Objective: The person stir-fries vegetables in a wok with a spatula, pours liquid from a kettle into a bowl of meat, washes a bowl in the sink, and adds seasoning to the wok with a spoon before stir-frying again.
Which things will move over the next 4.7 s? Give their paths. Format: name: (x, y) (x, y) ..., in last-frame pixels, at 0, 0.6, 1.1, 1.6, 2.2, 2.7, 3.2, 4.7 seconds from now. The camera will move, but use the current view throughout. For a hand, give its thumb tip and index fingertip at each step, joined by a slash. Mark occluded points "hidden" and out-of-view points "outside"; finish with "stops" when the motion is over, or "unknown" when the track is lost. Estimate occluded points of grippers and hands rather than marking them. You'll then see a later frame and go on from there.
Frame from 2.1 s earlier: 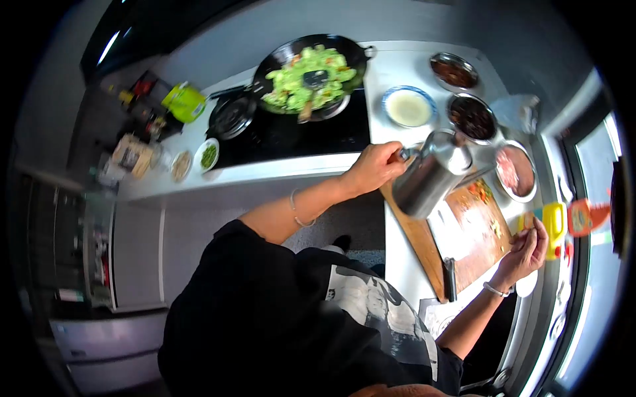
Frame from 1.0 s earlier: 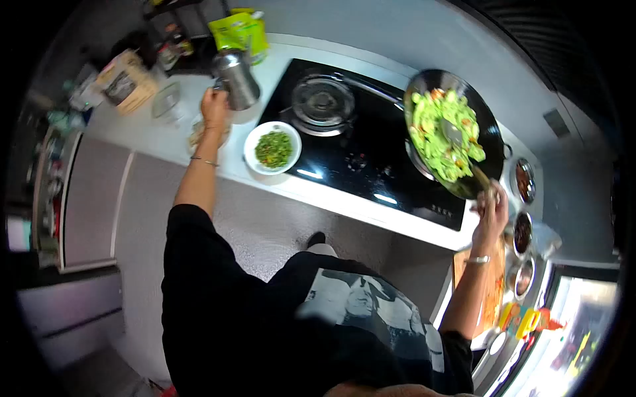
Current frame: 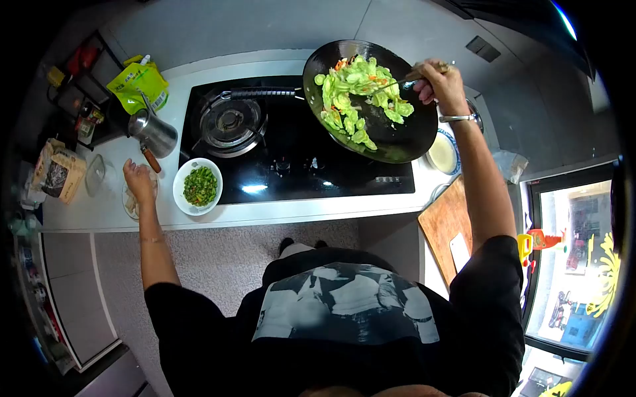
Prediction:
metal spatula with wooden handle: (397, 82) (397, 70) (435, 113) (415, 84) (407, 92) (411, 68) (415, 111) (438, 83)
sliced green vegetables: (358, 97) (359, 95) (367, 104) (363, 95) (355, 95) (351, 102) (365, 118) (351, 104)
left hand: (141, 165)/(131, 161) (203, 275)/(204, 271) (243, 277)/(245, 276) (249, 290)/(249, 289) (252, 299)/(250, 298) (258, 305)/(257, 304) (256, 299)/(255, 297) (260, 305)/(258, 303)
right hand: (422, 64)/(416, 70) (425, 60)/(417, 62) (470, 77)/(461, 94) (459, 68)/(448, 76) (433, 103)/(427, 97) (449, 76)/(441, 71) (461, 148)/(452, 138) (470, 90)/(462, 85)

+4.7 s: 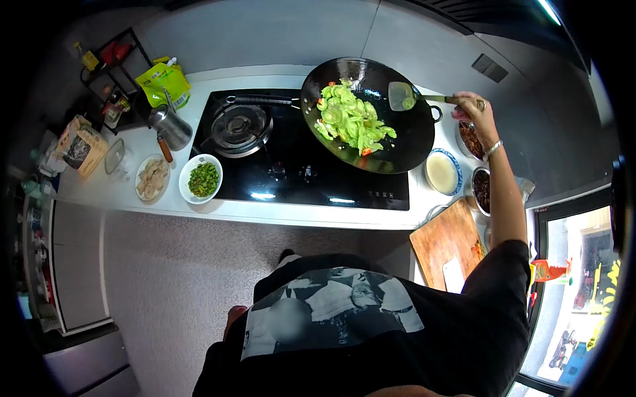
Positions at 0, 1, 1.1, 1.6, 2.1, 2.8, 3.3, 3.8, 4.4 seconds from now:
metal spatula with wooden handle: (432, 98) (366, 111) (363, 104) (435, 112) (391, 103) (380, 84) (384, 127) (442, 122) (439, 118)
sliced green vegetables: (351, 119) (354, 127) (357, 126) (361, 118) (347, 110) (338, 109) (336, 110) (359, 112) (356, 117)
left hand: (247, 308)/(246, 306) (242, 298)/(241, 295) (241, 299)/(239, 296) (235, 303)/(234, 300) (227, 296)/(225, 292) (222, 297)/(221, 293) (227, 297)/(224, 293) (236, 300)/(233, 296) (240, 307)/(237, 304)
right hand: (458, 99)/(452, 96) (394, 103)/(389, 99) (382, 99)/(379, 97) (460, 93)/(457, 97) (429, 118)/(426, 112) (408, 95)/(404, 90) (416, 149)/(411, 140) (470, 103)/(465, 106) (462, 99)/(458, 105)

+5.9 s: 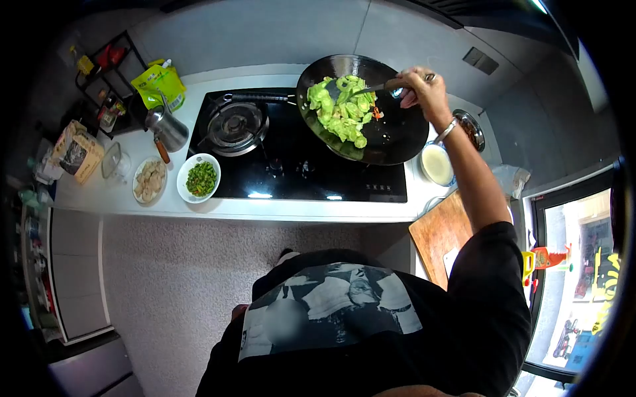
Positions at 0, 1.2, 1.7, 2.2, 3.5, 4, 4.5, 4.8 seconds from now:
metal spatula with wooden handle: (380, 87) (399, 108) (419, 126) (419, 127) (362, 155) (391, 156) (390, 154) (387, 153)
sliced green vegetables: (342, 109) (357, 112) (358, 112) (359, 112) (352, 110) stops
left hand: (248, 306)/(246, 307) (247, 308)/(245, 307) (248, 317)/(246, 315) (245, 316)/(243, 314) (204, 287)/(206, 288) (204, 292)/(207, 294) (203, 295)/(207, 296) (189, 281)/(193, 283)
right hand: (408, 72)/(401, 78) (416, 106)/(417, 111) (440, 117)/(441, 124) (446, 112)/(447, 119) (387, 197)/(396, 186) (399, 206)/(403, 210) (400, 209)/(399, 215) (402, 203)/(409, 210)

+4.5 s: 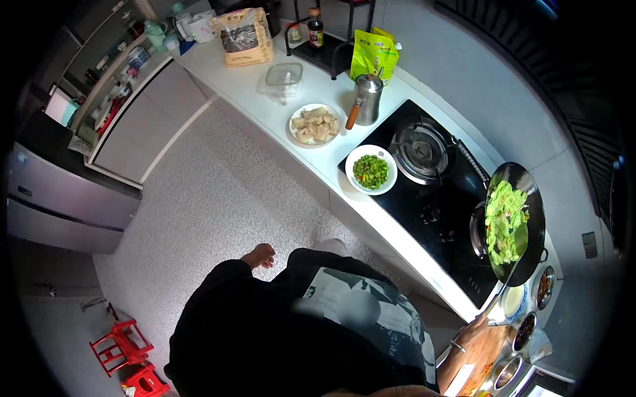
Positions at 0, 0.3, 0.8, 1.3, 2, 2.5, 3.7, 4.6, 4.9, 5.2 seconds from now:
clear seasoning container with green-rimmed lid: (283, 80) (283, 80) (283, 80) (285, 81) (292, 65) (425, 184) (439, 239) (433, 251) (434, 250) (434, 246)
small white spoon: hidden hidden hidden hidden hidden hidden (441, 244) (412, 259) (419, 254) (422, 245)
left hand: (274, 253)/(275, 255) (270, 231)/(271, 235) (275, 104)/(264, 102) (284, 93)/(283, 93) (260, 79)/(262, 77) (387, 183)/(395, 179) (401, 223)/(416, 216) (400, 239)/(411, 228) stops
right hand: (484, 315)/(477, 317) (489, 313)/(487, 319) (495, 304)/(504, 307) (492, 325)/(505, 322) (473, 219)/(481, 204) (437, 200)/(463, 188) (444, 257)/(449, 253) (414, 268)/(416, 270) (422, 264)/(424, 264) (425, 251)/(428, 251)

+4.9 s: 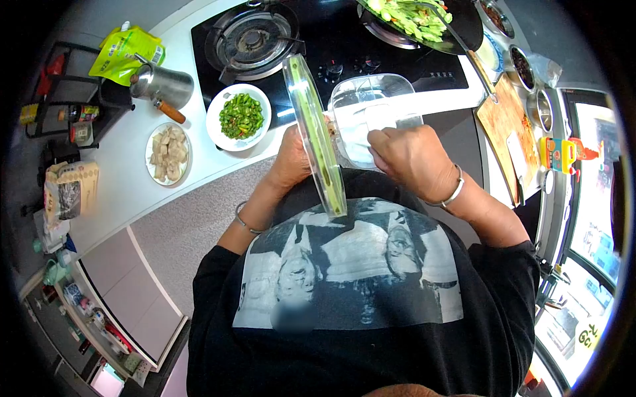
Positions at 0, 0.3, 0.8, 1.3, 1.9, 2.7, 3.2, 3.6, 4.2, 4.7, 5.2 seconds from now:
clear seasoning container with green-rimmed lid: (374, 119) (369, 118) (364, 115) (367, 109) (367, 96) (375, 99) (378, 104) (377, 107) (372, 102) (359, 96) (297, 96)
small white spoon: (366, 144) (356, 136) (352, 137) (374, 123) (422, 48) (452, 92) (381, 132) (386, 133) (446, 37) (380, 113) hidden
left hand: (332, 145)/(329, 126) (334, 146)/(330, 130) (329, 142)/(325, 129) (328, 133)/(326, 120) (324, 121)/(320, 110) (334, 128)/(327, 110) (343, 131)/(337, 115) (342, 134)/(334, 117) (332, 127)/(324, 114) (328, 128)/(324, 114) (274, 140)/(268, 124)
right hand: (380, 150)/(383, 148) (367, 137)/(371, 134) (372, 146)/(370, 142) (389, 130)/(389, 128) (446, 40)/(444, 40) (473, 82)/(470, 80) (401, 136)/(398, 130) (398, 130)/(398, 128) (469, 43)/(469, 43) (399, 110)/(400, 107) (291, 237)/(256, 150)

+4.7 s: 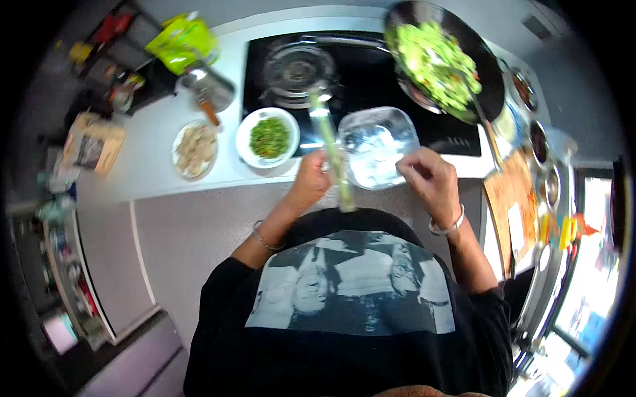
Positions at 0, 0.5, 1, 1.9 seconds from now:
metal spatula with wooden handle: (478, 109) (478, 109) (478, 109) (444, 49)
clear seasoning container with green-rimmed lid: (377, 148) (325, 135) (154, 113) (152, 118)
left hand: (343, 170)/(343, 157) (295, 167)/(294, 152) (140, 146)/(140, 141) (151, 142)/(148, 139)
right hand: (406, 168)/(408, 164) (291, 243)/(283, 170) (461, 123)/(482, 95) (446, 48)/(454, 39)

